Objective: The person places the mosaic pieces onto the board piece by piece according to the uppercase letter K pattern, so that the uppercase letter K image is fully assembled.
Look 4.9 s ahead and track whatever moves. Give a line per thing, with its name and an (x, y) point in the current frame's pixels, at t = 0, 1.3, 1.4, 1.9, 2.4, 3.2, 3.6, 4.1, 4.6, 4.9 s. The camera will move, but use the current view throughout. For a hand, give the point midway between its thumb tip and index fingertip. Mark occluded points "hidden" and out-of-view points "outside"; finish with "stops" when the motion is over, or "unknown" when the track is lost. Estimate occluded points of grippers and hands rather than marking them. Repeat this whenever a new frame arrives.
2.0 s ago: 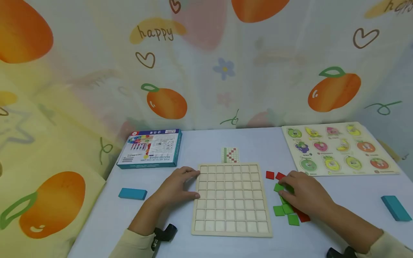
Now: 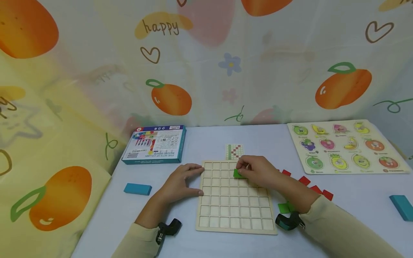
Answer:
green square mosaic tile: (238, 174) (218, 165) stops
right hand: (234, 170) (213, 161) (213, 161) (211, 165) (212, 165) (234, 171) (249, 179) (271, 191) (284, 195) (284, 195)

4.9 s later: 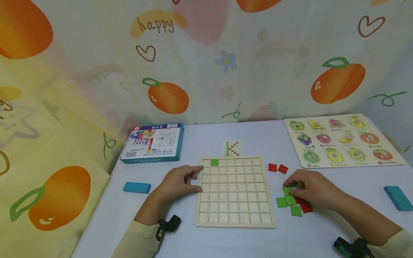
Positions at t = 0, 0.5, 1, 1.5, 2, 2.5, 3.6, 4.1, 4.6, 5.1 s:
green square mosaic tile: (287, 191) (287, 190) (280, 185) (257, 175) (240, 169) (225, 167) (214, 169) stops
right hand: (281, 190) (280, 188) (273, 180) (251, 170) (234, 164) (220, 163) (208, 166) (209, 170) (216, 169) (235, 169)

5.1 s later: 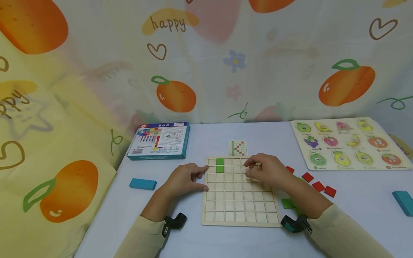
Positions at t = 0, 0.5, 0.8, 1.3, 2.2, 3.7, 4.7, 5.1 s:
green square mosaic tile: (287, 204) (287, 204) (287, 204) (287, 203) (287, 202) (246, 177) (220, 177) (219, 177)
right hand: (241, 169) (261, 178) (272, 191) (280, 201) (280, 199) (240, 172) (214, 172) (214, 175)

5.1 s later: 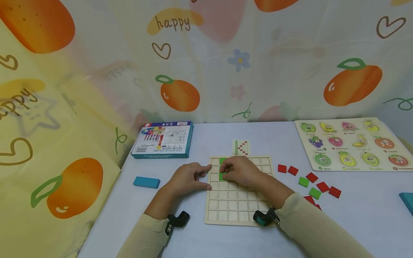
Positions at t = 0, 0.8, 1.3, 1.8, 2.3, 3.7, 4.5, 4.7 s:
green square mosaic tile: (300, 203) (300, 203) (300, 203) (300, 203) (300, 203) (300, 202) (295, 195) (287, 191)
right hand: (218, 174) (226, 174) (242, 174) (268, 180) (284, 190) (293, 200) (287, 191) (280, 187)

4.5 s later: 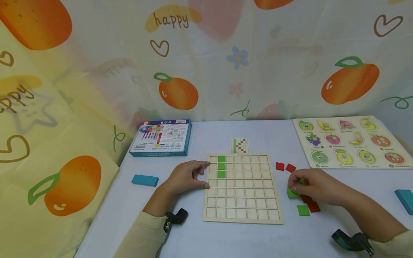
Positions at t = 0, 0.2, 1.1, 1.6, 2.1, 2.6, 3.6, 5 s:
green square mosaic tile: (292, 193) (285, 189) (249, 180) (234, 179) (223, 181) stops
right hand: (284, 189) (278, 185) (244, 175) (229, 174) (218, 176) (216, 179) (216, 182) (266, 195)

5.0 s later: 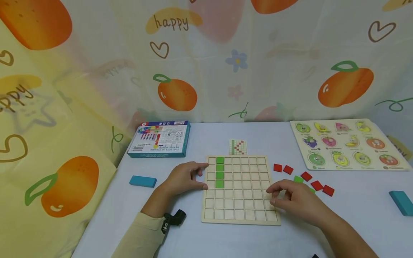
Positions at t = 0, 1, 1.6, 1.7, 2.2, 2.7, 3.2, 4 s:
green square mosaic tile: hidden (300, 211) (302, 213) (301, 212) (288, 201) (264, 194) (240, 192) (220, 192)
right hand: (264, 196) (293, 211) (294, 210) (294, 209) (281, 197) (257, 188) (234, 187) (213, 189)

